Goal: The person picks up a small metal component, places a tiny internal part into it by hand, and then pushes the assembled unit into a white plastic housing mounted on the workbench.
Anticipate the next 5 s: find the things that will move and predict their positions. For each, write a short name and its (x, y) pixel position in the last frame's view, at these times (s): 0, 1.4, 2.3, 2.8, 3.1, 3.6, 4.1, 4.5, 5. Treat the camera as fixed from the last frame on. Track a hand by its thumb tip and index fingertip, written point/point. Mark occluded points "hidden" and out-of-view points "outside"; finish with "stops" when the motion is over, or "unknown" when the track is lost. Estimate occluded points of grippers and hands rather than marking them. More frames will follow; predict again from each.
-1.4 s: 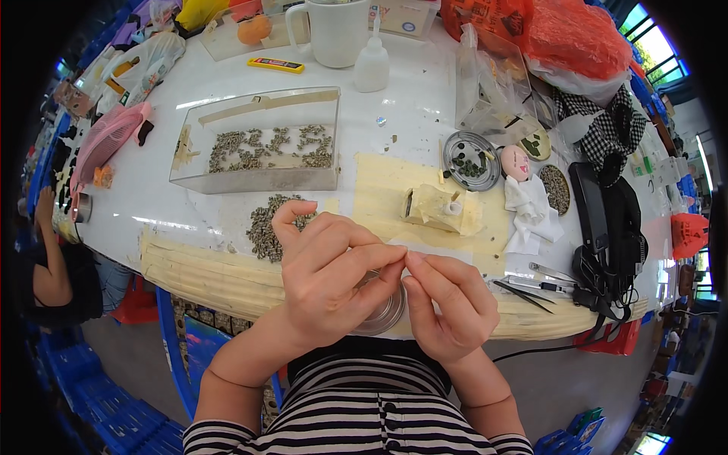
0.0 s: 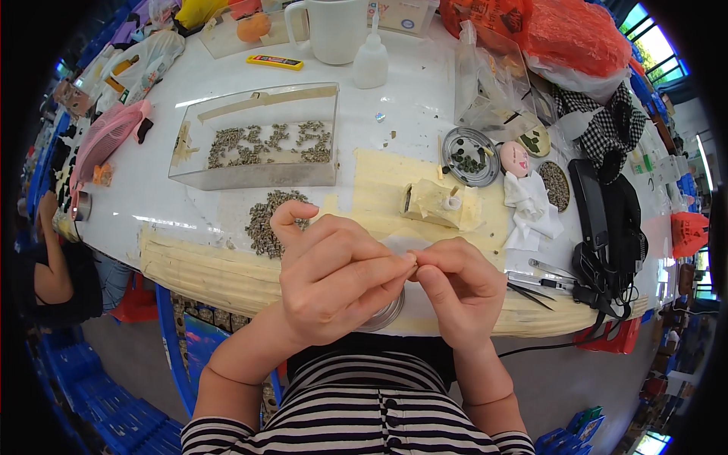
left hand: (393, 273)/(403, 263) (392, 267)/(402, 260) (393, 271)/(404, 260) (387, 261)/(395, 250) (395, 272)/(404, 262) stops

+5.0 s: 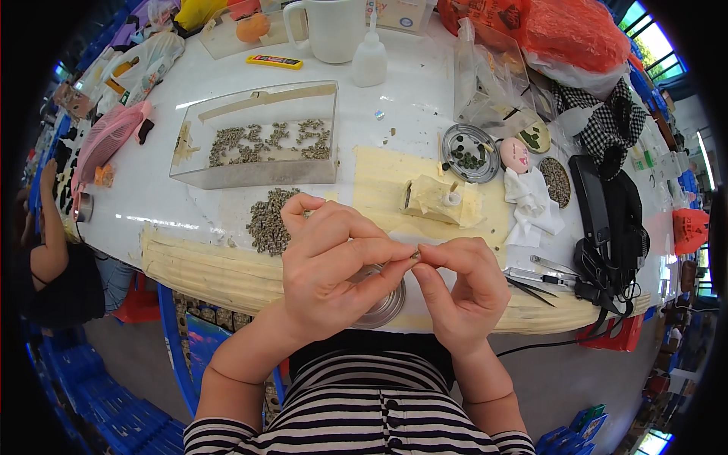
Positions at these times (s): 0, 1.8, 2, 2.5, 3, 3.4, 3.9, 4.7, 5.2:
small metal component: hidden hidden hidden hidden hidden (394, 218) (406, 247) (401, 246) (403, 252)
left hand: (399, 262)/(403, 256) (345, 286)/(348, 274) (305, 264)/(302, 252) (305, 217)/(300, 210) (304, 215)/(300, 213) (365, 232)/(383, 216) (385, 256)/(401, 236) (385, 254)/(392, 240) (387, 260)/(394, 245)

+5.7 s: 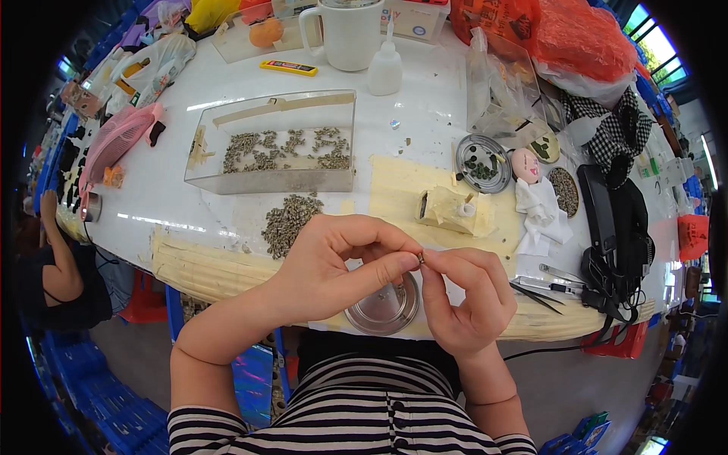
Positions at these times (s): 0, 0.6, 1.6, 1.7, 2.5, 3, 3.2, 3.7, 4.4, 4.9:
small metal component: (421, 258) (421, 262) (411, 245) (410, 248) (414, 243) (418, 253) (418, 254) (412, 246) (412, 248) (415, 252)
thin applicator stick: (469, 198) (469, 198) (469, 198) (469, 198) (469, 198) (469, 198) (469, 198) (469, 198) (484, 232) (451, 250)
left hand: (404, 266)/(412, 256) (407, 274)/(409, 263) (395, 254)/(411, 235) (395, 256)/(412, 238) (397, 254)/(406, 238) (399, 257)/(415, 242) (400, 258)/(417, 243) (398, 252)/(408, 237) (400, 253)/(407, 241) (403, 257)/(412, 244)
right hand: (423, 262)/(430, 249) (424, 265)/(430, 252) (425, 260)/(421, 240) (425, 260)/(419, 242) (426, 262)/(430, 243) (420, 264)/(424, 241) (419, 268)/(421, 244) (479, 233)/(487, 216) (487, 230)/(498, 224) (482, 248)/(471, 237)

